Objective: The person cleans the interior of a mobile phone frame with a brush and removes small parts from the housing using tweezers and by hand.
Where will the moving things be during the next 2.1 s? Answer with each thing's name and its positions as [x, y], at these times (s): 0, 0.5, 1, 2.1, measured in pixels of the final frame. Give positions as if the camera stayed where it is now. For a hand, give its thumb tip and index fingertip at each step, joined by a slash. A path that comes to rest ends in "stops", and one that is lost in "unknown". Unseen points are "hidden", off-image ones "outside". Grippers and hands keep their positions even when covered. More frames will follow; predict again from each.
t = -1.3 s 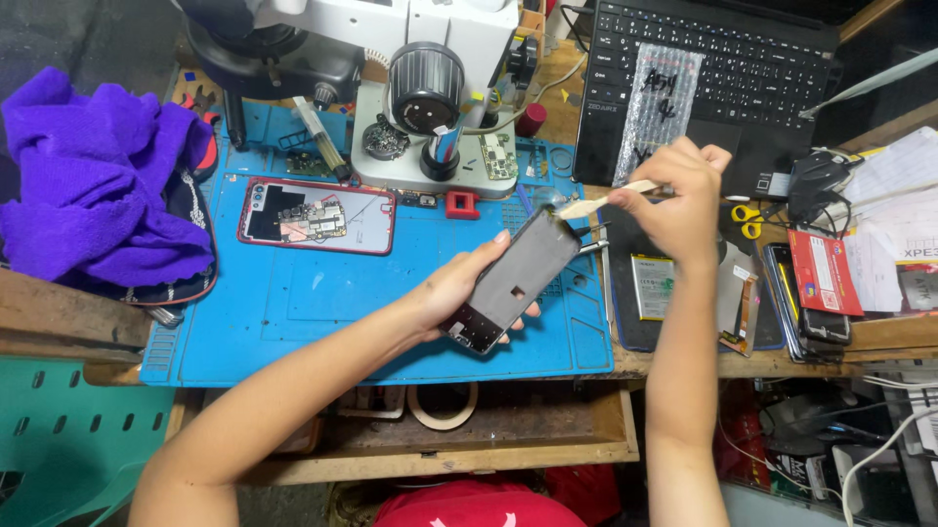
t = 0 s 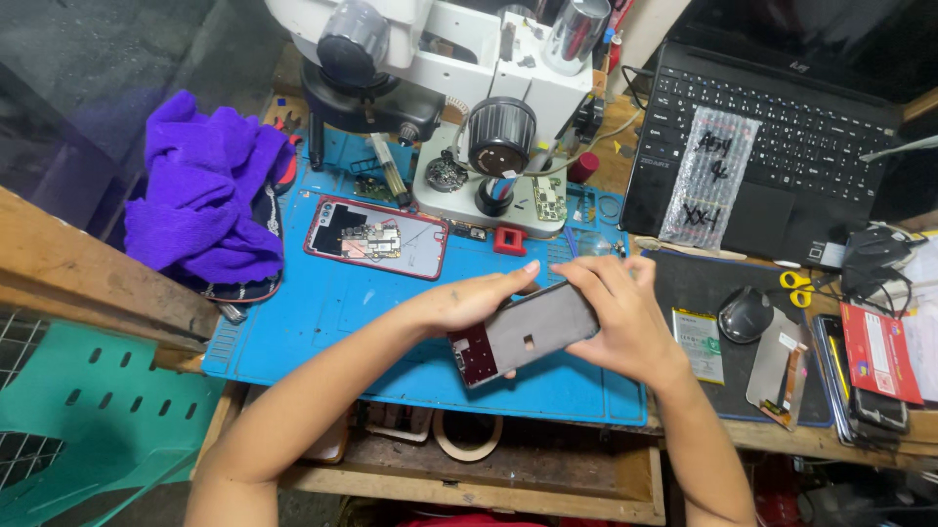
black and gray phone frame: [523, 331] [495, 332] [491, 342] [491, 342]
phone circuit board with silver shields: [371, 239] [380, 243] [388, 247] [549, 294]
left hand: [529, 266]/[546, 317] [446, 258]/[450, 240] [376, 263]/[379, 230] [526, 306]/[530, 280]
right hand: [563, 338]/[562, 269] [518, 384]/[535, 294] [529, 388]/[533, 274] [553, 308]/[556, 288]

